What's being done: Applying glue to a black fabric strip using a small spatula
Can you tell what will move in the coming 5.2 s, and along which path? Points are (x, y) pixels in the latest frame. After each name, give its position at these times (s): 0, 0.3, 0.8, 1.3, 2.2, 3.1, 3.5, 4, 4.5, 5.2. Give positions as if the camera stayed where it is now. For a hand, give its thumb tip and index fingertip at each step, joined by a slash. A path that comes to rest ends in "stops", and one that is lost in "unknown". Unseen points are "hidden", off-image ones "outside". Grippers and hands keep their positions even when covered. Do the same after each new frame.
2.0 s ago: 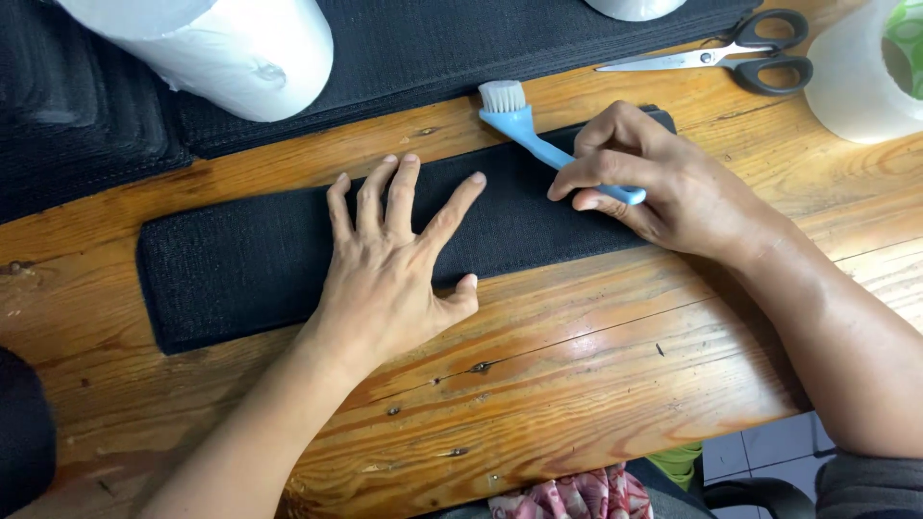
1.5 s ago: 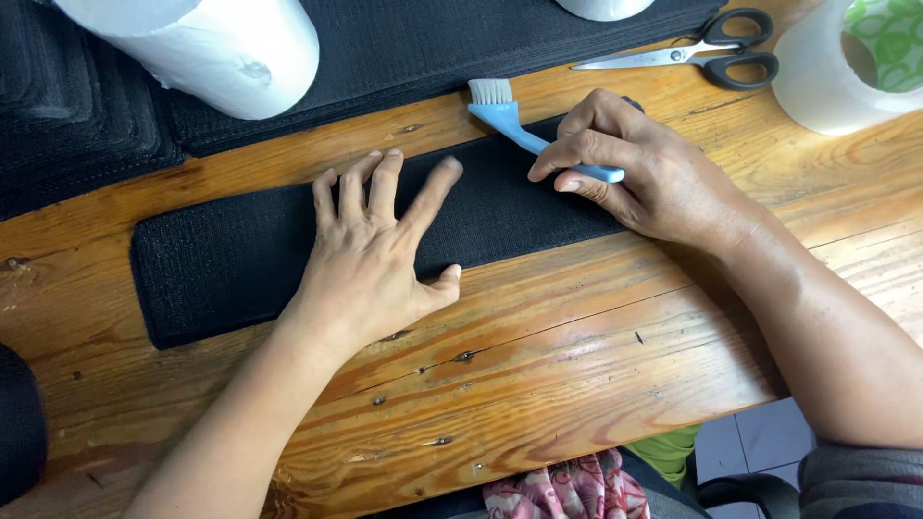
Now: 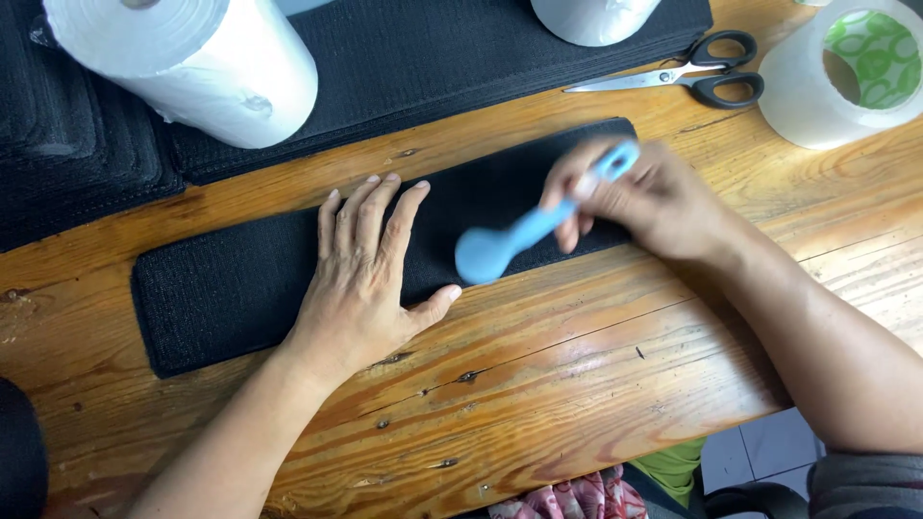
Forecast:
light blue plastic brush: (545, 216) (561, 149) (520, 213) (531, 171) (618, 93) (715, 86) (669, 116) (671, 131) (610, 166) (619, 146)
black fabric strip: (392, 245) (393, 245) (393, 245) (391, 246) (394, 247) (384, 248) (362, 259) (358, 257) stops
left hand: (455, 289)/(422, 186) (456, 291)/(418, 183) (461, 289)/(397, 170) (462, 289)/(398, 170) (447, 287)/(425, 194) (436, 294)/(427, 198) (453, 299)/(452, 204) (464, 304)/(470, 220) (465, 303)/(471, 221) (461, 292)/(452, 212)
right hand: (568, 189)/(551, 207) (607, 126)/(577, 138) (551, 197)/(521, 204) (572, 153)/(539, 164) (675, 41)/(630, 73) outside/(715, 72) (698, 27)/(668, 103) (732, 46)/(676, 113) (641, 122)/(612, 155) (658, 86)/(620, 131)

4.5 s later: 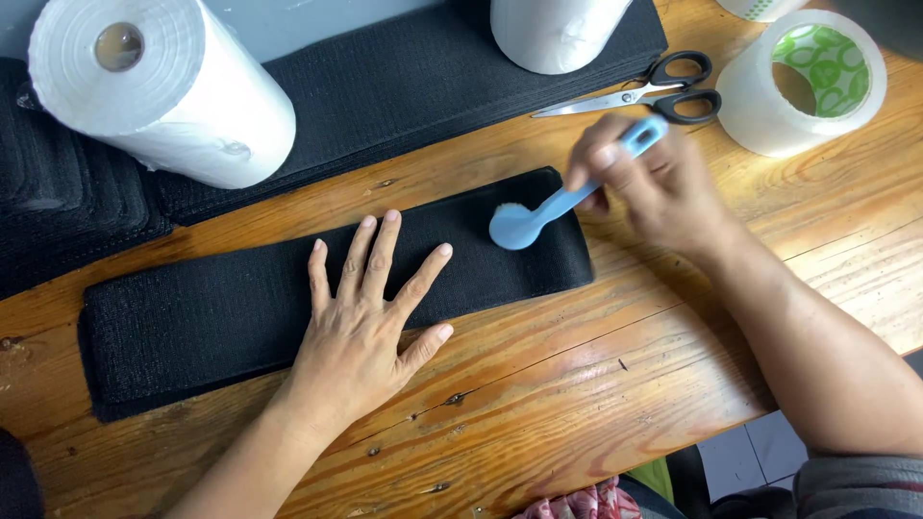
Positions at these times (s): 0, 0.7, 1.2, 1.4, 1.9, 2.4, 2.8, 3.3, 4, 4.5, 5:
light blue plastic brush: (574, 190) (582, 171) (666, 145) (649, 171) (648, 176) (660, 177) (681, 112) (597, 119) (612, 156) (617, 152) (595, 136)
left hand: (448, 328)/(448, 249) (443, 318)/(429, 240) (446, 318)/(430, 240) (445, 316)/(431, 239) (438, 313)/(427, 238) (441, 313)/(439, 242) stops
right hand: (597, 149)/(576, 180) (611, 115)/(583, 155) (586, 161)/(562, 134) (571, 279)/(532, 144) (578, 270)/(519, 160) (573, 251)/(547, 198) (742, 49)/(680, 97) (642, 54)/(607, 100) (622, 77)/(609, 133) (629, 75)/(614, 136) (628, 70)/(602, 123)

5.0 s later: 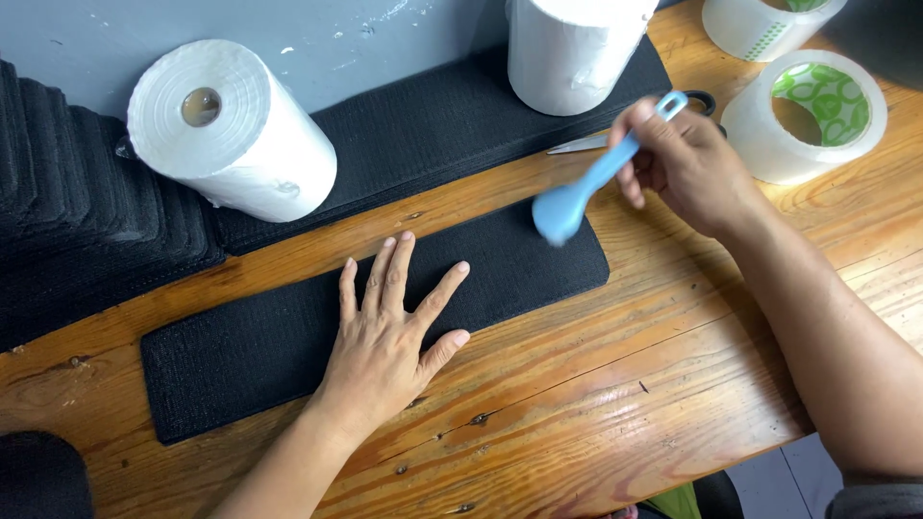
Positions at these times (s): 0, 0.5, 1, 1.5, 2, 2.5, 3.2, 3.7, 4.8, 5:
light blue plastic brush: (606, 167) (597, 156) (578, 176) (571, 200) (614, 189) (572, 215) (588, 237) (610, 222) (560, 184) (544, 223)
right hand: (632, 108)/(612, 155) (632, 104)/(604, 141) (603, 127)/(584, 162) (590, 148)/(570, 187) (625, 117)/(608, 173) (584, 158)/(564, 203) (576, 195)/(579, 229) (599, 176)/(599, 216) (586, 156)/(556, 173) (561, 194)/(533, 216)

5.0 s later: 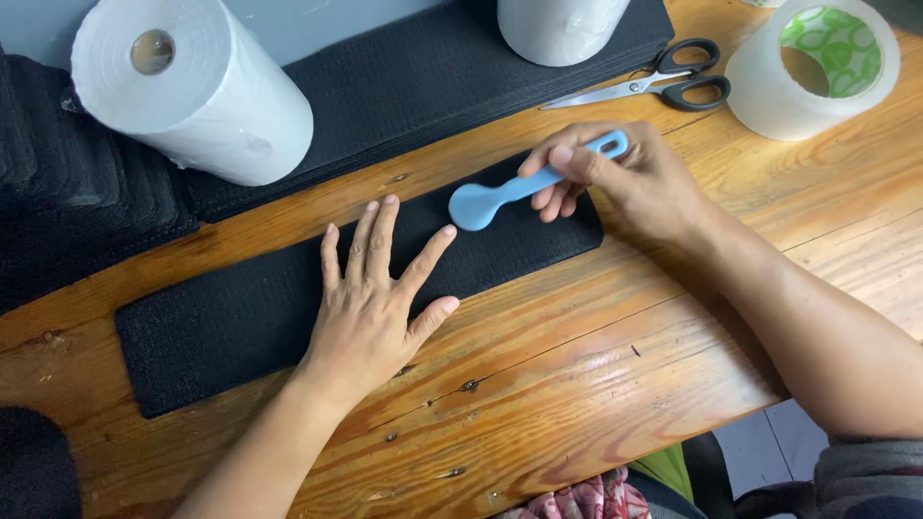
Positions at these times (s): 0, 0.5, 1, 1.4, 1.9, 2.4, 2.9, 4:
light blue plastic brush: (537, 182) (561, 179) (574, 194) (605, 126) (598, 151) (615, 109) (631, 80) (552, 152)
left hand: (454, 301)/(449, 226) (453, 301)/(448, 227) (452, 301)/(448, 226) (441, 297)/(448, 225) (446, 300)/(428, 218) stops
right hand: (555, 150)/(525, 175) (570, 140)/(548, 173) (575, 150)/(561, 189) (625, 74)/(600, 112) (614, 100)/(593, 138) (642, 51)/(610, 95) (668, 26)/(630, 64) (570, 116)/(542, 141)

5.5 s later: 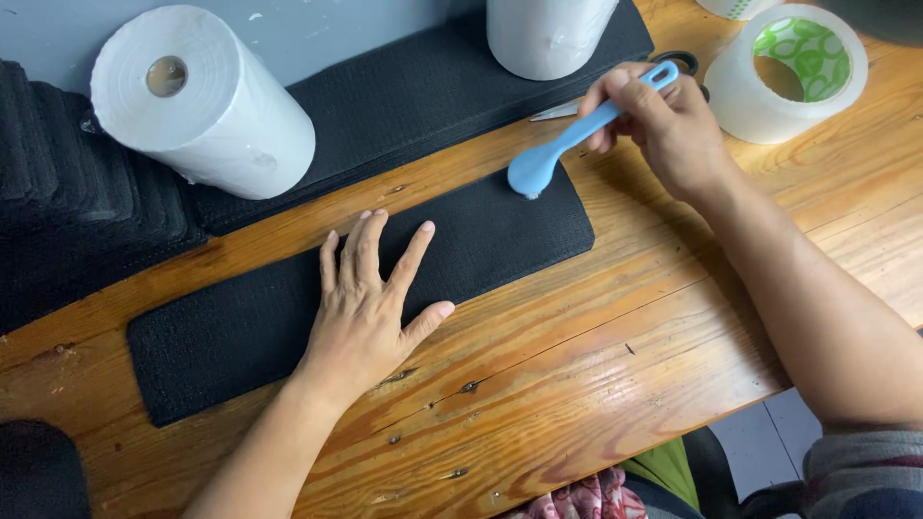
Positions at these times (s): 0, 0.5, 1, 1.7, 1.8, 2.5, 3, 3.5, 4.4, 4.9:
light blue plastic brush: (590, 125) (605, 125) (615, 122) (531, 194) (526, 197) (621, 116) (590, 126) (565, 145) (512, 195) (525, 182)
black fabric strip: (362, 288) (363, 288) (361, 289) (363, 287) (361, 287) (381, 274) (389, 272) (392, 272) (381, 273) (390, 271)
left hand: (451, 306)/(428, 223) (450, 305)/(428, 224) (450, 305)/(428, 224) (451, 304)/(429, 224) (450, 304)/(430, 223) (435, 306)/(418, 226) (445, 304)/(425, 227) (453, 301)/(430, 230) (450, 308)/(427, 229) (344, 312)/(287, 224)
right hand: (611, 73)/(581, 113) (625, 76)/(599, 115) (631, 73)/(608, 113) (538, 169)/(518, 191) (535, 162)/(515, 193) (637, 62)/(615, 110) (607, 76)/(583, 115) (583, 107)/(559, 133) (532, 188)/(509, 194) (541, 175)/(522, 180)

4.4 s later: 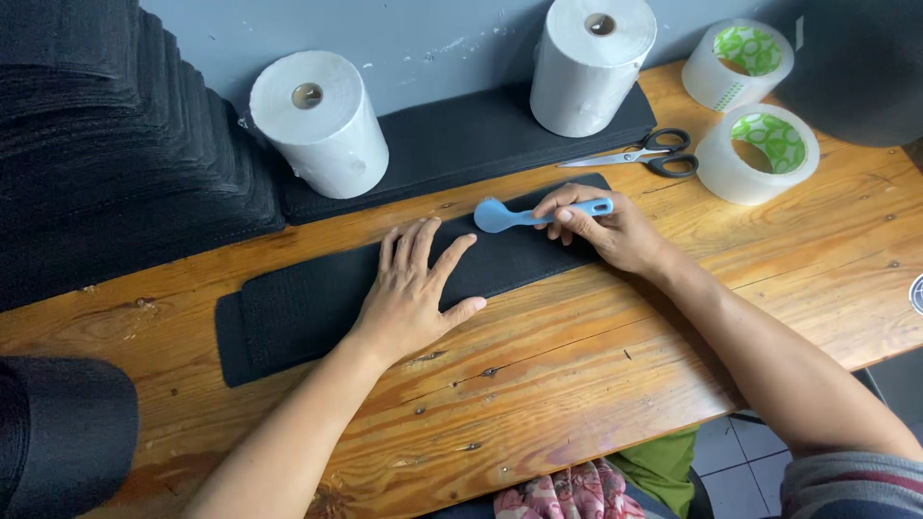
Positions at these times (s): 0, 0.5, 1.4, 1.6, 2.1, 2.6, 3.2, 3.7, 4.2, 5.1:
light blue plastic brush: (542, 216) (552, 208) (556, 219) (555, 219) (550, 219) (557, 208) (557, 213) (555, 215) (553, 211) (607, 172)
black fabric strip: (428, 267) (441, 261) (437, 262) (436, 263) (434, 271) (423, 243) (422, 263) (426, 261) (426, 257) (440, 266)
left hand: (480, 305)/(471, 236) (400, 289)/(369, 213) (314, 349)/(276, 246) (306, 358)/(271, 249) (298, 373)/(256, 278) (306, 357)/(261, 278) (258, 301)/(259, 275) (276, 294)/(287, 264) (340, 328)/(354, 272) (488, 291)/(498, 235)
right hand: (558, 211)/(539, 216) (566, 203)/(550, 208) (576, 198)/(560, 219) (575, 197)/(557, 217) (569, 197)/(550, 218) (573, 186)/(553, 204) (571, 189)/(553, 210) (568, 192)/(549, 213) (571, 179)/(551, 206) (650, 124)/(603, 153)

